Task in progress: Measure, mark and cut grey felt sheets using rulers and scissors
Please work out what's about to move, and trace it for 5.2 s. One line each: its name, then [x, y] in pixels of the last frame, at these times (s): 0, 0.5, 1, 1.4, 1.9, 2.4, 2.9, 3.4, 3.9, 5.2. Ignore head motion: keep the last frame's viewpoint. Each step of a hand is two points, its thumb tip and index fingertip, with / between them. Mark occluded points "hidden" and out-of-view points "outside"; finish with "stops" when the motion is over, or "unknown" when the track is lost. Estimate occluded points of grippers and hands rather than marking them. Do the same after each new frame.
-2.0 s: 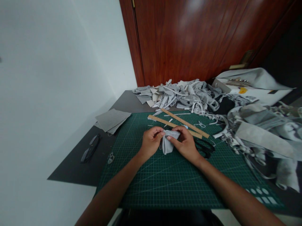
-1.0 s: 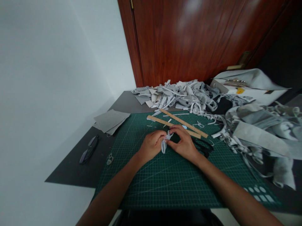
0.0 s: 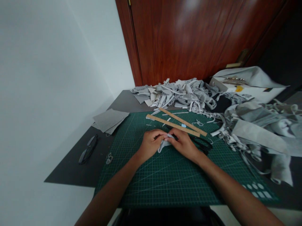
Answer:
small folded grey felt piece: [165, 143] [173, 130] [174, 132] [170, 137] [172, 136] [174, 136] [176, 136] [175, 137] [173, 138] [173, 141]
left hand: [165, 135]/[168, 136] [173, 139]/[161, 127] [171, 133]/[170, 138] [169, 134]/[167, 132] [170, 138]/[164, 132] [179, 145]/[171, 141] [175, 143]/[172, 139] [175, 142]/[171, 144] [176, 144]/[173, 137] [175, 142]/[169, 141]
right hand: [165, 138]/[168, 139] [181, 123]/[181, 127] [182, 123]/[182, 128] [176, 128]/[179, 130] [178, 125]/[179, 129] [177, 127]/[177, 131] [176, 125]/[177, 129] [175, 126]/[176, 130] [173, 131]/[173, 133] [170, 134]/[171, 135]

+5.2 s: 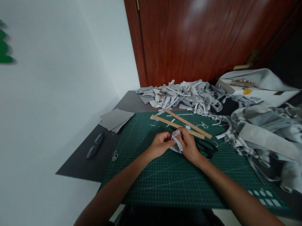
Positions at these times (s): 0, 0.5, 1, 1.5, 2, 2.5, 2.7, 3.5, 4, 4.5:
left hand: [179, 142]/[173, 141] [177, 138]/[169, 137] [177, 138]/[174, 142] [178, 141]/[173, 142] [176, 142]/[171, 141] [181, 145]/[179, 143] [180, 148]/[177, 143] [177, 139]/[174, 141] [183, 149]/[177, 140] [181, 146]/[179, 143]

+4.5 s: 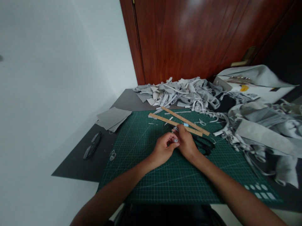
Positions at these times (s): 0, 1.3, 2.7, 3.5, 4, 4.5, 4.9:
small folded grey felt piece: [175, 136] [171, 142] [167, 133] [167, 135] [165, 133] hidden hidden
left hand: [179, 144]/[176, 141] [172, 137]/[168, 134] [167, 130]/[160, 134] [163, 137]/[159, 136] [167, 133]/[164, 133] [127, 118]/[125, 116] [127, 122]/[124, 121]
right hand: [174, 132]/[175, 133] [172, 133]/[172, 134] [168, 131]/[166, 135] [173, 130]/[170, 136] [168, 135]/[168, 136] unknown

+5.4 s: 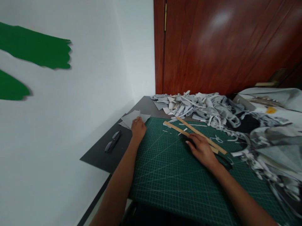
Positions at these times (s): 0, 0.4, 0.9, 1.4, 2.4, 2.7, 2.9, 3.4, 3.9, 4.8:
grey felt sheet: [133, 118] [170, 132] [173, 145] [172, 151] [174, 135] [180, 138] [180, 136] [185, 136] [184, 140] [185, 141]
left hand: [144, 122]/[143, 118] [171, 141]/[175, 142] [165, 129]/[167, 127] [168, 133]/[166, 134] [164, 121]/[171, 127] [169, 125]/[174, 130] [172, 127]/[176, 129] [171, 128]/[177, 130] [179, 135]/[180, 133] [181, 138]/[179, 131]
right hand: [188, 142]/[186, 138] [188, 142]/[187, 131] [176, 168]/[177, 162] [182, 145]/[181, 139] [189, 144]/[183, 138] [187, 145]/[183, 140] [188, 141]/[187, 142] [190, 136]/[190, 139] [196, 134]/[195, 136] [198, 133]/[201, 135]

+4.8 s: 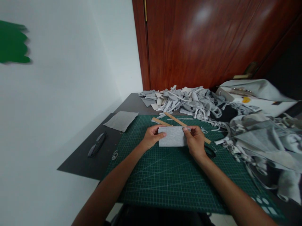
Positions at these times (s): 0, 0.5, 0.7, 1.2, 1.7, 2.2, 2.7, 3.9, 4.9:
grey felt sheet: [172, 136] [175, 134] [176, 133] [170, 139] [166, 154] [170, 156] [169, 137] [172, 140] [169, 143]
left hand: [168, 134]/[166, 127] [172, 141]/[162, 127] [172, 137]/[164, 128] [170, 136]/[168, 132] [174, 147]/[170, 146] [177, 148]/[173, 148] [166, 127]/[169, 130] [170, 133]/[172, 138] [167, 135]/[171, 136]
right hand: [185, 128]/[187, 129] [189, 127]/[191, 129] [191, 126]/[193, 128] [182, 132]/[184, 132] [173, 141]/[172, 136] [172, 137]/[175, 138] [172, 134]/[171, 132] [177, 131]/[177, 132] [172, 148]/[163, 143]

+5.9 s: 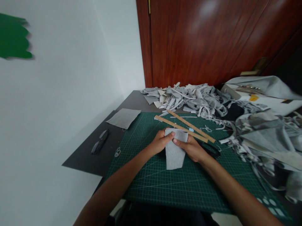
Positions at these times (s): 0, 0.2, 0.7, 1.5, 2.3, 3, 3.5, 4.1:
grey felt sheet: [176, 148] [175, 153] [172, 145] [175, 148] [179, 146] [175, 140] stops
left hand: [177, 134]/[177, 138] [178, 137]/[178, 139] [173, 130]/[173, 134] [178, 133]/[179, 133] [183, 144]/[180, 146] [173, 130]/[174, 139] [174, 131]/[173, 142] [179, 135]/[176, 137]
right hand: [173, 140]/[170, 138] [171, 144]/[169, 144] [174, 135]/[177, 133] [181, 132]/[180, 138] [185, 129]/[185, 136] [179, 132]/[181, 128] [169, 141]/[175, 131] [178, 133]/[178, 139]

